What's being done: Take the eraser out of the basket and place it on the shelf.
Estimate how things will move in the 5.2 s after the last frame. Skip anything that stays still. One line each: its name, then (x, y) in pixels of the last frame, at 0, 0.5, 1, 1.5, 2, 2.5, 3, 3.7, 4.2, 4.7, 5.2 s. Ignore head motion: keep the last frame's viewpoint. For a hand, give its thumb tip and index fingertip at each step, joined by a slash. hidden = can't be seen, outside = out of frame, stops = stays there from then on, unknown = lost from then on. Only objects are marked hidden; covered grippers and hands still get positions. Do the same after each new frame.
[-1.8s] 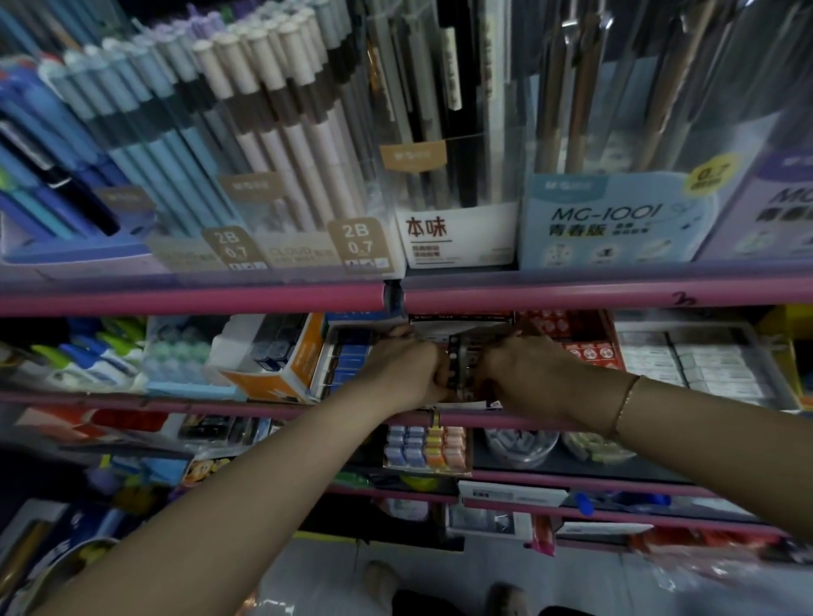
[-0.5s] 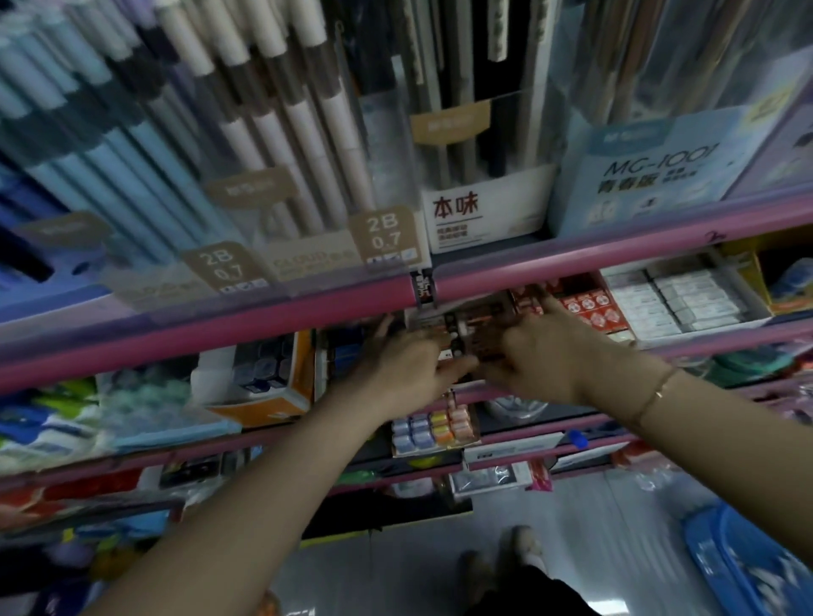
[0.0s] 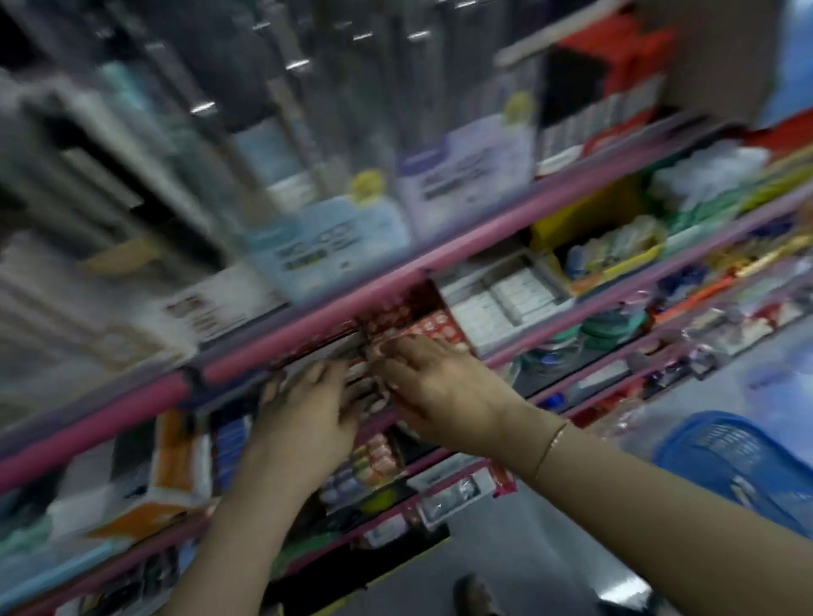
small bunch of wrapped erasers: hidden (674, 501) (674, 501) (674, 501) (681, 498) (686, 504) (720, 494) outside outside (572, 523) (255, 518)
large bunch of wrapped erasers: hidden (737, 524) (737, 524) (737, 524) (737, 524) (738, 517) (735, 522) outside outside (748, 551) (298, 499)
left hand: (356, 397)/(350, 362) outside (704, 485)/(704, 485) (697, 511)/(671, 473) (690, 506)/(676, 475) (698, 515)/(684, 483) (702, 498)/(690, 465) outside outside (656, 554)/(648, 479) (256, 491)/(255, 487)
right hand: (401, 399)/(379, 366) outside (776, 545)/(788, 538) (761, 552)/(776, 538) (751, 524)/(772, 522) (733, 517)/(749, 519) (729, 525)/(752, 519) outside outside (654, 529)/(648, 500) (280, 486)/(297, 479)

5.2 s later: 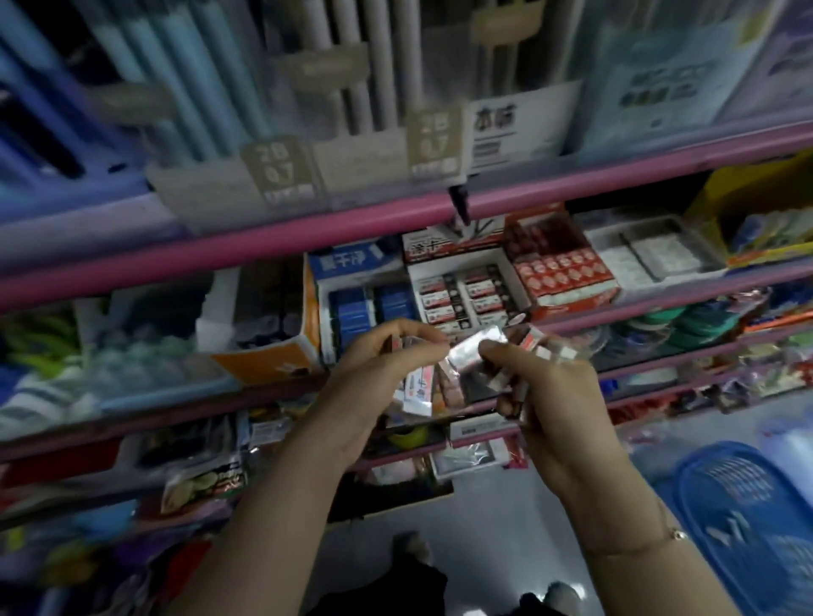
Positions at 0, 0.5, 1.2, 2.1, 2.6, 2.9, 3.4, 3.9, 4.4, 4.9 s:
small bunch of wrapped erasers: (417, 381) (397, 341) hidden hidden (451, 313) (446, 311) (443, 313) (442, 304) (443, 309) (444, 315)
large bunch of wrapped erasers: (523, 356) (512, 320) (507, 285) (513, 294) (518, 302) (530, 304) (510, 305) (529, 257) (546, 301) (529, 284)
left hand: (456, 345)/(453, 343) (434, 316)/(431, 312) (472, 305)/(481, 296) (488, 318)/(484, 314) (493, 283)/(513, 264) (486, 284)/(490, 279) (482, 270)/(474, 264) (473, 272)/(471, 259) (495, 299)/(489, 291) (483, 284)/(476, 288)
right hand: (479, 348)/(490, 348) (474, 325)/(481, 314) (500, 293)/(506, 278) (488, 288)/(497, 280) (485, 305)/(477, 295) (499, 287)/(484, 293) (481, 277)/(474, 283) (493, 265)/(499, 268) (532, 307)/(526, 294) (531, 245)/(528, 240)

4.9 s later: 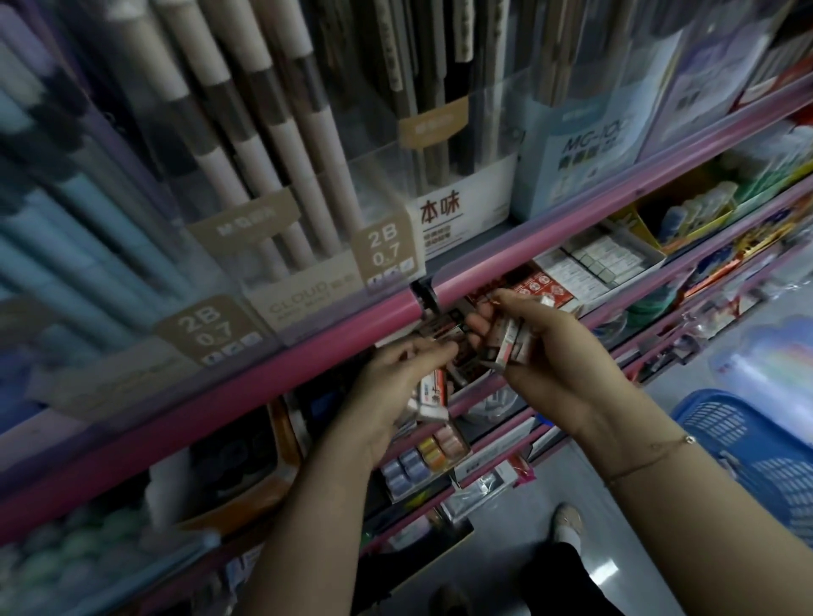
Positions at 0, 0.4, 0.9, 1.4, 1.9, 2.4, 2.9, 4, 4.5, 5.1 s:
small bunch of wrapped erasers: (429, 394) (417, 425) (422, 419) (411, 421) (408, 415) (405, 409) (402, 404) (418, 400) (430, 385) (430, 372)
large bunch of wrapped erasers: (507, 340) (468, 363) (465, 342) (493, 328) (477, 335) (461, 341) (446, 348) hidden hidden hidden
left hand: (459, 348)/(452, 353) (448, 371)/(453, 377) (444, 359)/(443, 373) (451, 382)/(444, 379) (444, 329)/(439, 333) (443, 339)/(440, 330) (431, 352)/(438, 349) (446, 370)/(428, 356) (463, 353)/(442, 351) (445, 319)/(424, 327)
right hand: (494, 297)/(490, 294) (449, 334)/(448, 317) (444, 347)/(430, 342) (462, 330)/(459, 333) (496, 384)/(474, 361) (485, 384)/(469, 358) (459, 378)/(425, 351) (465, 319)/(451, 322) (510, 381)/(489, 365) (470, 349)/(456, 329)

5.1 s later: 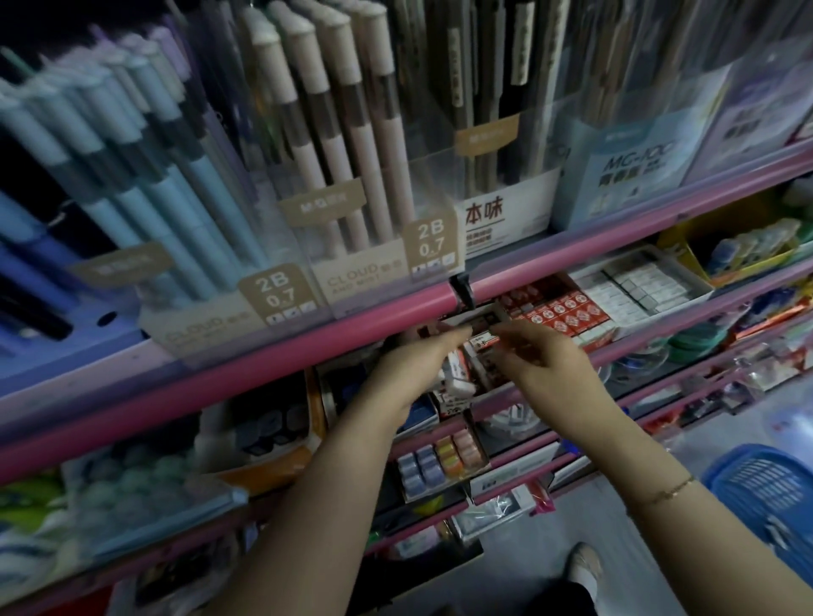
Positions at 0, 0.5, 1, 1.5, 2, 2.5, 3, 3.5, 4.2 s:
small bunch of wrapped erasers: (457, 372) (413, 371) (401, 378) (426, 393) (410, 388) hidden hidden hidden hidden
left hand: (478, 323)/(456, 329) (434, 347)/(433, 347) (441, 358)/(438, 355) (445, 391)/(447, 395) (436, 383)/(442, 386) (462, 358)/(465, 359) (480, 379)/(464, 387) (465, 379)/(466, 386) (458, 373)/(459, 383)
right hand: (498, 354)/(487, 334) (456, 392)/(451, 361) (444, 357)/(456, 339) (447, 386)/(454, 379) (462, 375)/(456, 379) (492, 370)/(463, 367) (481, 370)/(466, 366) (484, 378)/(463, 376) (477, 374)/(462, 372)

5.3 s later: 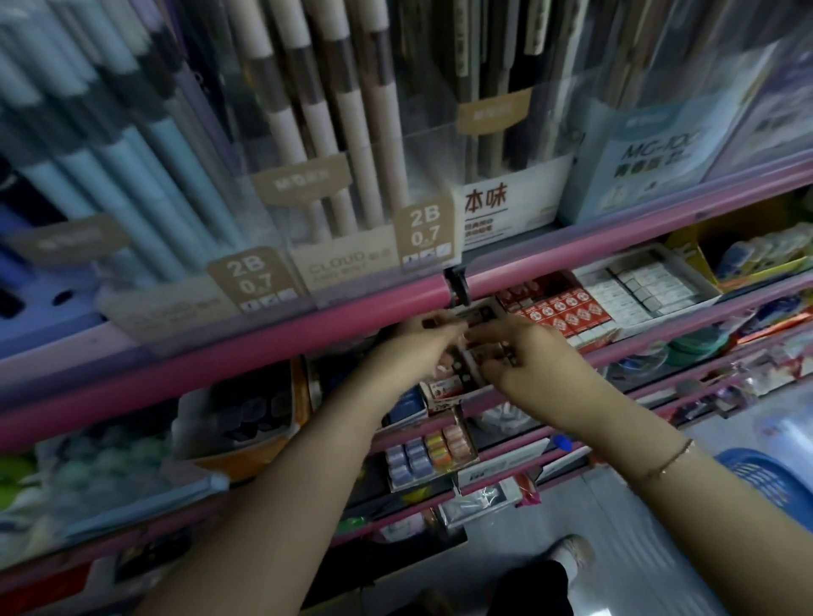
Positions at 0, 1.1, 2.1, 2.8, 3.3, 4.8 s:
small bunch of wrapped erasers: (445, 365) (425, 376) (403, 369) (435, 362) (434, 329) hidden
left hand: (463, 323)/(466, 329) (447, 378)/(433, 360) (418, 358)/(428, 363) (446, 360)/(433, 355) (421, 337)/(396, 325) outside
right hand: (487, 357)/(461, 338) (449, 374)/(455, 342) (446, 361)/(427, 348) (449, 350)/(446, 345) (451, 340)/(448, 330) outside

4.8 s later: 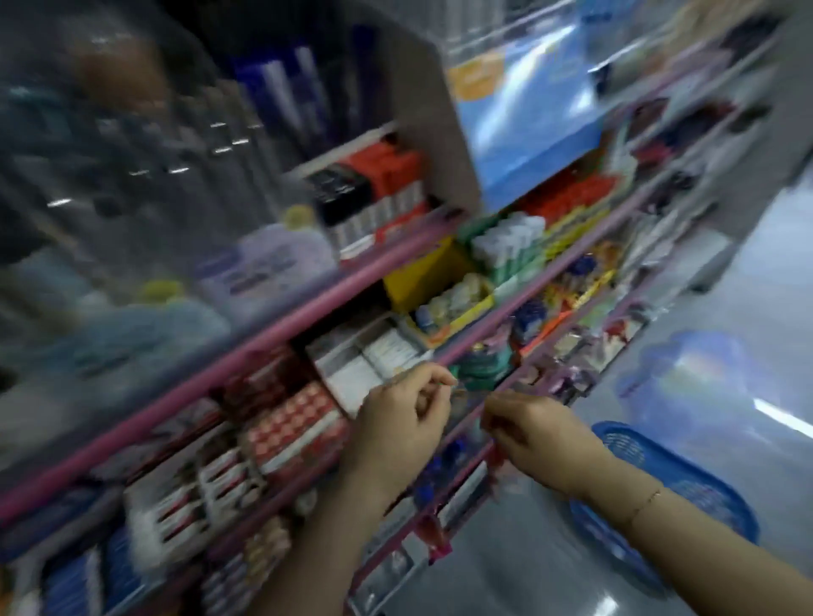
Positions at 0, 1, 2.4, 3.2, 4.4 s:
wrapped white eraser: hidden (592, 526) hidden hidden (619, 518)
wrapped white eraser: hidden (637, 495) hidden (679, 557) hidden
left hand: (448, 386)/(457, 391) (596, 515)/(599, 502) (630, 518)/(628, 503) (613, 514)/(613, 509) (613, 526)/(617, 526)
right hand: (497, 428)/(496, 436) (647, 512)/(645, 492) (623, 522)/(629, 510) (659, 542)/(664, 548) (656, 563)/(658, 564)

